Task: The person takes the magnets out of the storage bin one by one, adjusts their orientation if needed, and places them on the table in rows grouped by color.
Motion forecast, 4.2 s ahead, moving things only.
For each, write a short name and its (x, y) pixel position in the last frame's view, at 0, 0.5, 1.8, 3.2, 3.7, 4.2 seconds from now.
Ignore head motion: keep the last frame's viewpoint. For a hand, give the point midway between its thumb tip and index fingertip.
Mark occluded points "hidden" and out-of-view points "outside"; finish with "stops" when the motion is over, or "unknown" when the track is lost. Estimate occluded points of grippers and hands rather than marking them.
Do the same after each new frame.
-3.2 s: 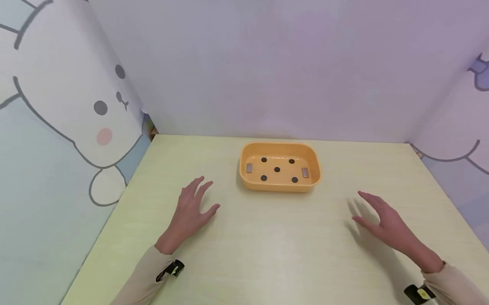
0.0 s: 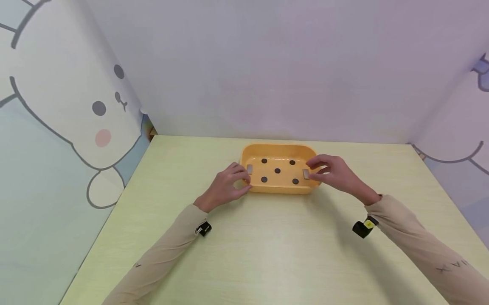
black round magnet: (295, 181) (295, 181) (295, 180) (294, 178) (297, 176) (303, 175)
right hand: (310, 172) (304, 172) (296, 181) (294, 182) (298, 180) (303, 178)

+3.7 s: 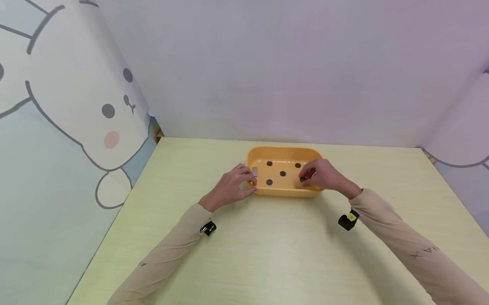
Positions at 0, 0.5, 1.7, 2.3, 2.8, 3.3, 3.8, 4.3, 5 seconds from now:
black round magnet: (303, 179) (309, 178) (326, 170) (333, 167) (333, 170) (336, 174) (334, 177) stops
right hand: (303, 183) (309, 181) (328, 173) (334, 171) (335, 174) (337, 177) (334, 180) stops

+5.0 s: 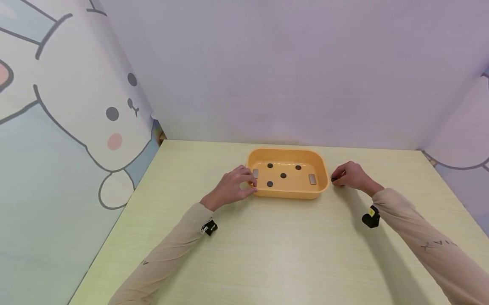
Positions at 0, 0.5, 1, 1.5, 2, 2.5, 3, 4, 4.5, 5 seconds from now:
right hand: (336, 182) (337, 176) (333, 169) (328, 165) (322, 162) (315, 161) (307, 161) (300, 166) (298, 169) (298, 171)

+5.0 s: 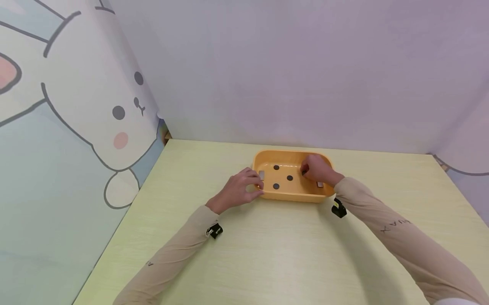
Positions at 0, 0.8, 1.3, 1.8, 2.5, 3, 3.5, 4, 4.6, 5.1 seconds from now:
black round magnet: (303, 172) (306, 173) (309, 170) (315, 169) (327, 169) (335, 169) (340, 169) (347, 172) (353, 174) (355, 175)
right hand: (305, 173) (307, 175) (311, 172) (315, 172) (328, 172) (336, 172) (343, 173) (350, 176) (354, 177) (357, 179)

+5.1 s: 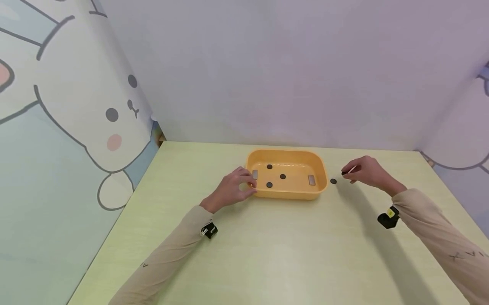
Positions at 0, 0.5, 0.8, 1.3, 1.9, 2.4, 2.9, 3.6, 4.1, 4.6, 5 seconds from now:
right hand: (347, 176) (347, 178) (347, 180) (347, 183) (346, 183) (348, 175) (342, 168) (329, 164) (324, 164) (319, 164) (313, 165)

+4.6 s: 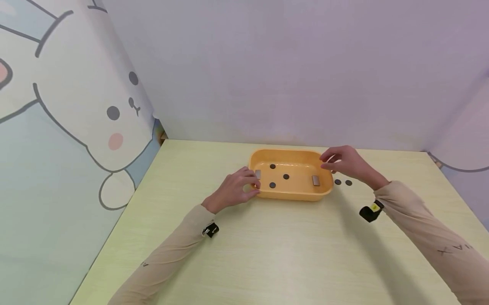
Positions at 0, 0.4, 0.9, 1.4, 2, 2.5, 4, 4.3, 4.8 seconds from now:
right hand: (324, 165) (318, 166) (311, 164) (305, 166) (299, 169) (295, 172) (285, 178) stops

